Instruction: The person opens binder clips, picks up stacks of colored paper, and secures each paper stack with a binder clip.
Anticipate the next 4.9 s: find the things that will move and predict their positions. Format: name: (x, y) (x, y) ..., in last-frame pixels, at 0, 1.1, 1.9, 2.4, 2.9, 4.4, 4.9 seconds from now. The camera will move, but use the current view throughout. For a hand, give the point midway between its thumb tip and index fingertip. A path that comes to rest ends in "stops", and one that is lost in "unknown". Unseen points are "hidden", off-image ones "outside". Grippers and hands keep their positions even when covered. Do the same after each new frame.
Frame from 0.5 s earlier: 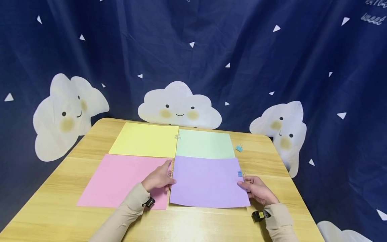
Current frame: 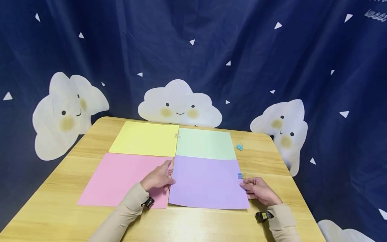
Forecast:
left hand: (172, 172) (172, 173) (170, 173) (166, 165) (168, 155) (184, 145) (181, 149)
right hand: (238, 186) (241, 189) (246, 187) (252, 179) (251, 166) (246, 146) (244, 146)

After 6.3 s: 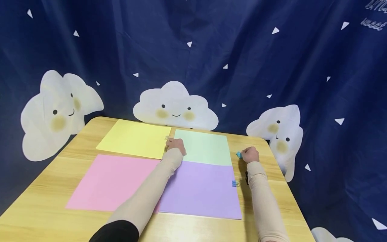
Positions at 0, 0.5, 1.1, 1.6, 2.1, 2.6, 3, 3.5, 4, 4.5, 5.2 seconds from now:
left hand: (179, 151) (179, 149) (178, 150) (177, 150) (173, 145) (172, 149) (173, 148) (171, 147) (172, 146) (171, 145) (169, 144)

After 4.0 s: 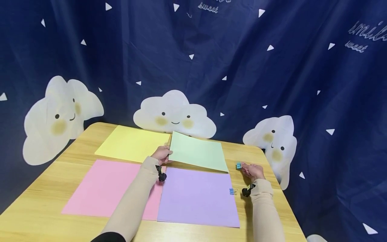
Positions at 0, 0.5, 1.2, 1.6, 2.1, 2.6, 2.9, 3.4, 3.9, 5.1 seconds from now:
light green paper stack: (198, 152) (197, 150) (197, 149) (198, 148) (194, 148) (192, 148) (191, 149) (189, 149) stops
teal binder clip: (239, 166) (239, 166) (239, 166) (239, 166) (239, 167) (239, 166) (239, 166) (239, 166) (239, 166) (228, 154)
left hand: (172, 152) (170, 151) (168, 150) (167, 148) (165, 150) (162, 151) (159, 152) (156, 152) stops
right hand: (242, 165) (242, 166) (242, 166) (241, 167) (241, 167) (241, 166) (242, 166) (242, 166) (242, 166) (233, 155)

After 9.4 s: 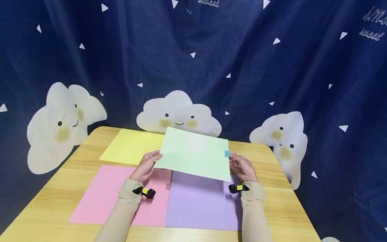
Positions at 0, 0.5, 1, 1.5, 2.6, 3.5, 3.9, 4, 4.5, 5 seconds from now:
right hand: (233, 155) (232, 154) (232, 153) (232, 153) (223, 155) (216, 157) (217, 156) (218, 156) (221, 157) (225, 157)

